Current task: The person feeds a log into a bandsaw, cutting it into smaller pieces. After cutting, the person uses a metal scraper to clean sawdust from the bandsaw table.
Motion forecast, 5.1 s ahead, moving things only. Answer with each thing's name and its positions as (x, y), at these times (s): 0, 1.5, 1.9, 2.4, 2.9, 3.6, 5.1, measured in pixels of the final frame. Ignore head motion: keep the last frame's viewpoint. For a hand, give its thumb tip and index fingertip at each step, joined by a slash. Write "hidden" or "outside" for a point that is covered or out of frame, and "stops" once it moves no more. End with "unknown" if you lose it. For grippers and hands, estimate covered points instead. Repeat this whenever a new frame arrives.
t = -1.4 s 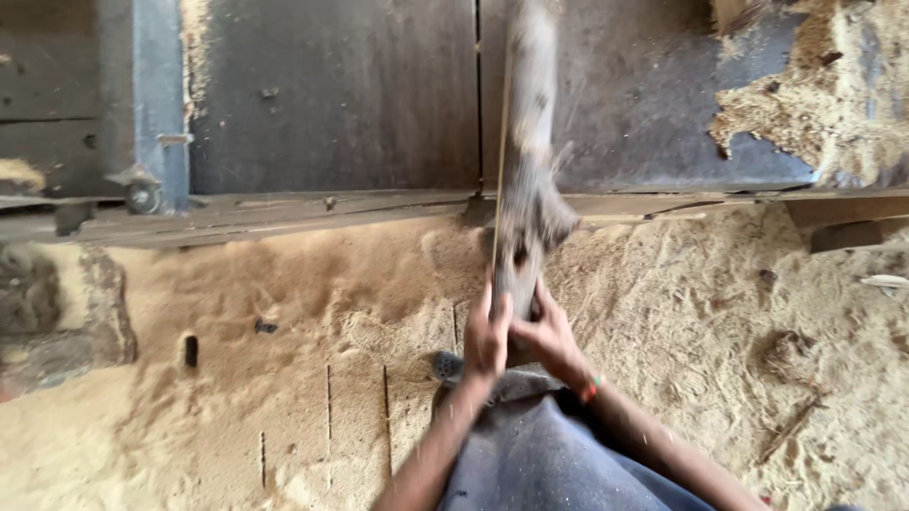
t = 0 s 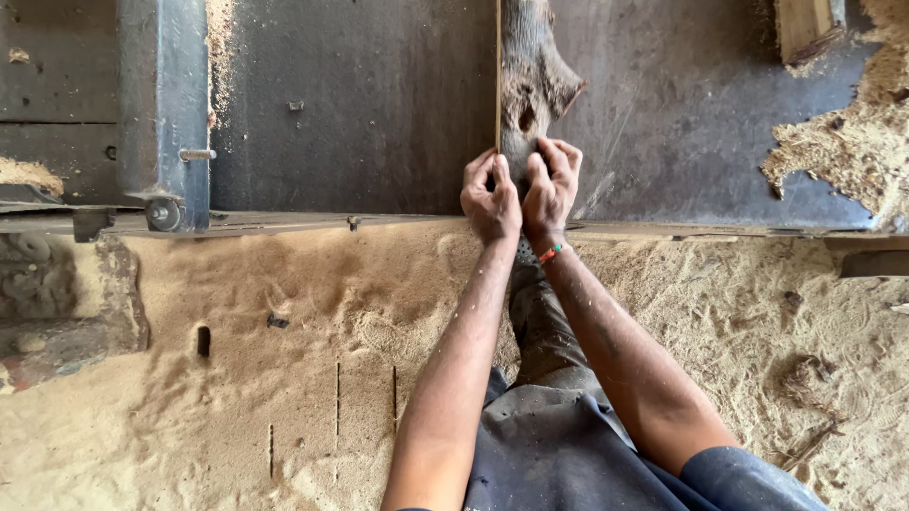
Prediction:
grey knotty log slab with branch stub: (531, 82) outside hidden hidden hidden hidden hidden
dark rough-barked slab with branch stub: hidden (734, 26) (610, 174) (522, 183) (516, 139) (512, 60) outside
left hand: (498, 157)/(497, 152) (562, 163)/(558, 173) (594, 290)/(596, 307) (526, 298)/(536, 303) (520, 251)/(497, 236) (510, 146)/(501, 127) (530, 147)/(529, 145)
right hand: (537, 159)/(537, 142) (725, 65)/(756, 38) (584, 340)/(613, 300) (544, 328)/(565, 289) (538, 257)/(551, 229) (542, 142)/(548, 118) outside

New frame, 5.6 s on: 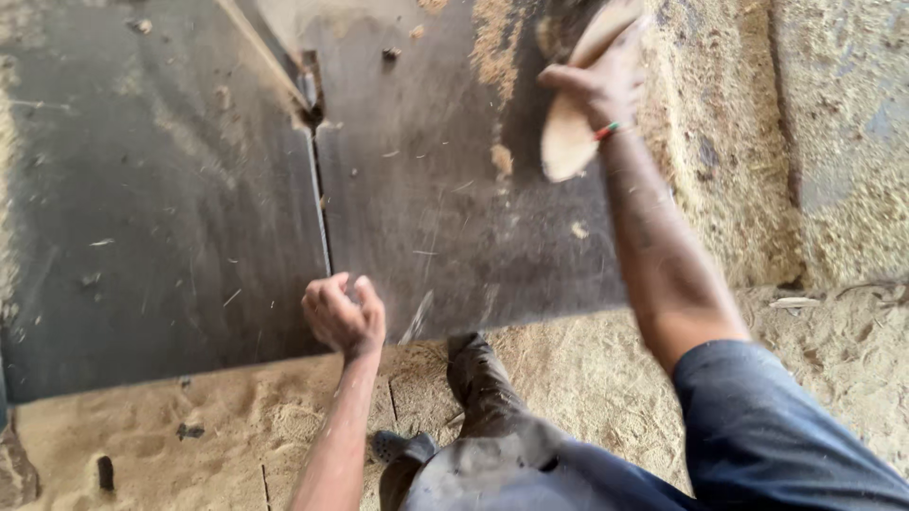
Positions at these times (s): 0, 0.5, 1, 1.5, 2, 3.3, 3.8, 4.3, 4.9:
thick log with slanted oval end: (585, 78) (419, 319) (333, 330) (313, 305) (315, 281) (321, 226) (319, 194) (323, 170) (324, 141)
left hand: (355, 279)/(344, 281) (436, 473)/(395, 409) (375, 460)/(355, 427) (343, 437)/(314, 399) (327, 411)/(297, 380) (334, 337)/(297, 326) (325, 293)/(286, 286) (313, 241)/(285, 246) (266, 192)/(272, 188)
right hand: (551, 75)/(656, 8) (375, 433)/(481, 367) (314, 478)/(402, 392) (285, 437)/(380, 356) (286, 398)/(378, 324) (350, 305)/(379, 273) (342, 260)/(371, 230) (343, 214)/(373, 180) (335, 172)/(357, 188)

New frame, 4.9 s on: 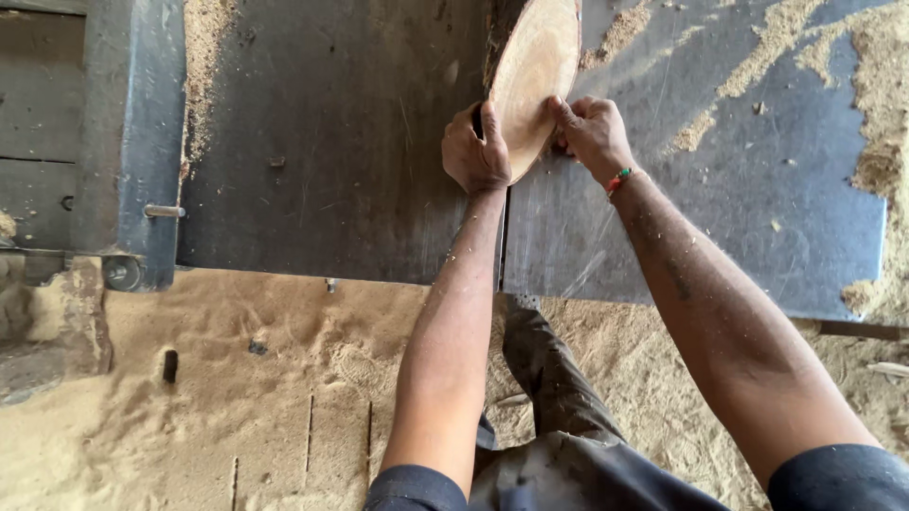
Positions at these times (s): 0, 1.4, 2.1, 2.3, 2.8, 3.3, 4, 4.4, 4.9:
thick log with slanted oval end: (533, 68) hidden hidden hidden (733, 12) (689, 149) (534, 353) (505, 302) (522, 271)
left hand: (488, 102)/(482, 102) (526, 272)/(501, 243) (523, 275)/(503, 245) (526, 276)/(504, 243) (528, 276)/(506, 244) (551, 306)/(533, 287) (455, 490)/(512, 468) (518, 449)/(464, 390) (555, 409)/(486, 362)
right hand: (552, 99)/(559, 123) (672, 203)/(674, 203) (717, 204)/(718, 191) (737, 190)/(738, 179) (834, 90)/(850, 80) (632, 166)/(747, 87) (464, 433)/(555, 361) (561, 415)/(576, 356) (492, 354)/(558, 307)

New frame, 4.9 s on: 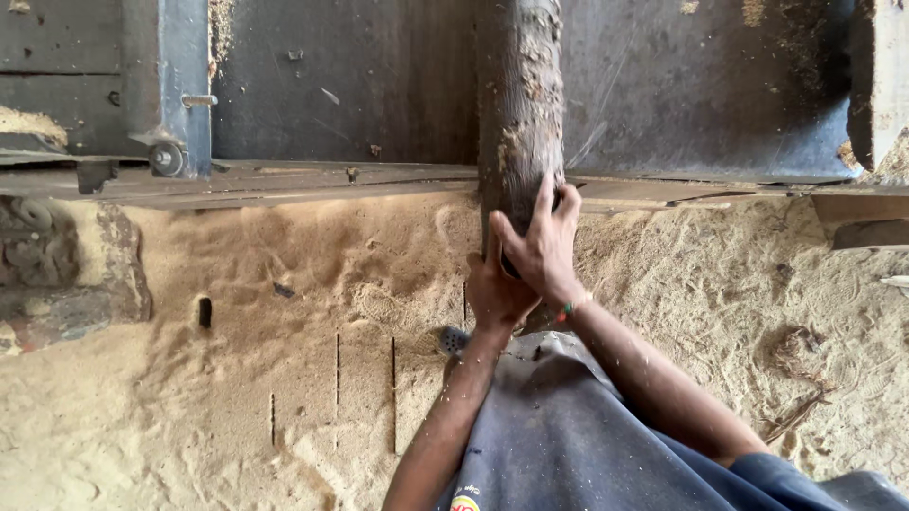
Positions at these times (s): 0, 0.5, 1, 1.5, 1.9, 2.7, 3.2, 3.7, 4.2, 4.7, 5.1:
thick log with slanted oval end: (520, 128) (517, 102) (521, 93) (520, 50) (519, 12) hidden hidden hidden hidden hidden hidden
half log with smooth bark and pointed end: (881, 82) (881, 82) (881, 82) (881, 82) (881, 82) (881, 82) (898, 53) (710, 84) (530, 136) (515, 75) (514, 75)
left hand: (555, 257)/(490, 210) (543, 198)/(478, 149) (525, 183)/(474, 147) (508, 132)/(473, 96) (511, 73)/(476, 35) (504, 74)/(476, 33) (509, 114)/(493, 78) (603, 185)/(574, 167) (547, 257)/(538, 252) (538, 203)/(498, 181) (564, 198)/(505, 154)
right hand: (496, 214)/(555, 165) (493, 144)/(547, 102) (506, 165)/(566, 128) (506, 126)/(549, 90) (509, 66)/(550, 29) (557, 93)/(555, 60) (887, 41)/(906, 31) (703, 122)/(757, 82) (559, 301)/(595, 256) (529, 220)/(566, 189) (526, 191)/(562, 158)

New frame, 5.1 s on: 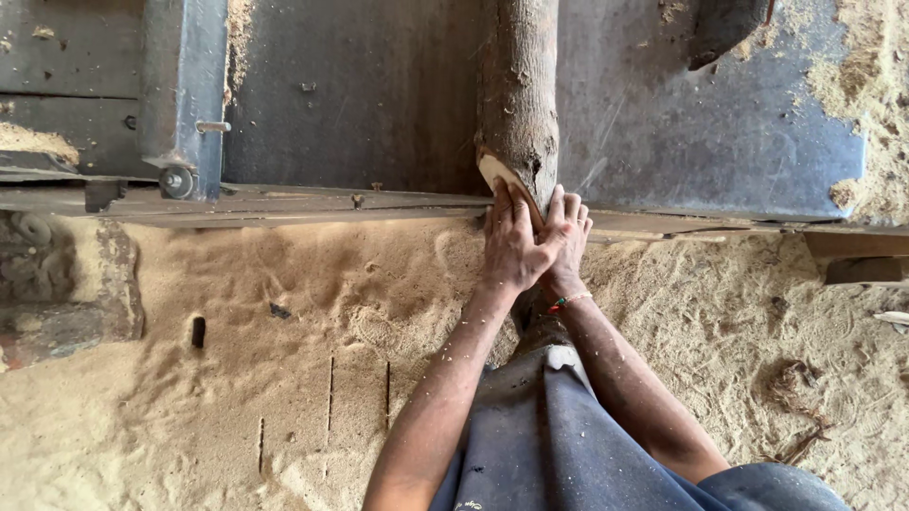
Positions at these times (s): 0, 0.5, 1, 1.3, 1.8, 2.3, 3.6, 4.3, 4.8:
half log with smooth bark and pointed end: (517, 106) (520, 65) (526, 25) (527, 25) outside hidden hidden hidden hidden
narrow grey slab with knot hole: (729, 28) (729, 28) (729, 28) (729, 28) (729, 28) (711, 42) (523, 135) (527, 66) (523, 38)
bark-edged plank with red mark: hidden hidden hidden hidden hidden hidden (761, 60) (761, 60) (761, 37)
left hand: (565, 225)/(508, 180) (580, 168)/(511, 114) (579, 91)/(520, 51) (600, 124)/(545, 74) (604, 62)/(561, 36) (598, 145)/(563, 117) (511, 235)/(504, 221) (523, 129)/(517, 124) (520, 60)/(512, 77)
right hand: (527, 216)/(562, 186) (532, 151)/(565, 122) (535, 92)/(571, 54) (544, 122)/(573, 80) (580, 39)/outside (671, 62)/(761, 23) (519, 238)/(531, 204) (531, 121)/(539, 94) (739, 20)/(772, 27)

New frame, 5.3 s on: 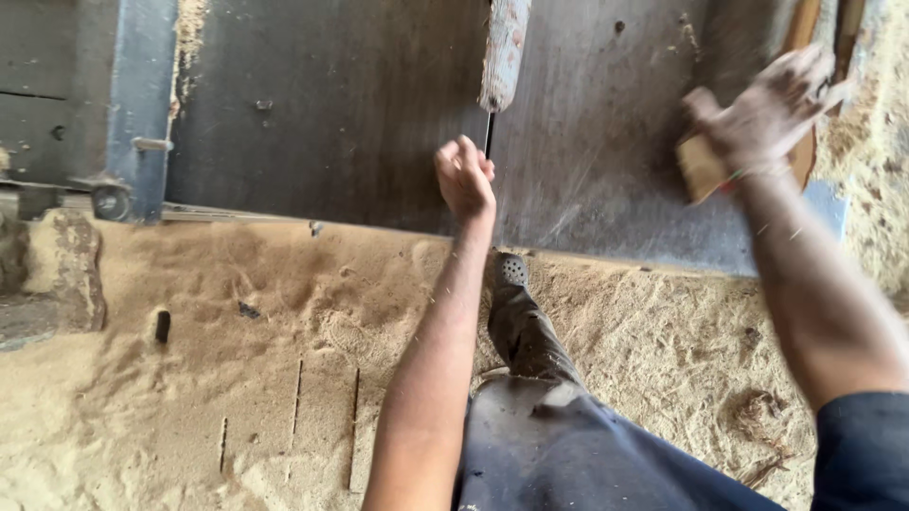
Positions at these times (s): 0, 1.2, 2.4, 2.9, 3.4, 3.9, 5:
bark-edged plank with red mark: (727, 92) (495, 143) (501, 59) (497, 79) (496, 55) (501, 34) hidden
curved slab with orange cut face: (805, 85) (805, 85) (805, 85) (805, 85) (805, 85) (795, 109) (489, 235)
left hand: (462, 136)/(467, 145) (481, 241)/(461, 216) (486, 119)/(480, 114) (482, 155)/(472, 136) (484, 110)/(476, 110) (470, 148)/(456, 129) (461, 341)/(492, 335)
right hand: (693, 95)/(802, 44) (498, 211)/(513, 180) (508, 104)/(521, 76) (501, 150)/(521, 103) (503, 106)/(521, 62) (726, 98)/(758, 76) (488, 354)/(512, 313)

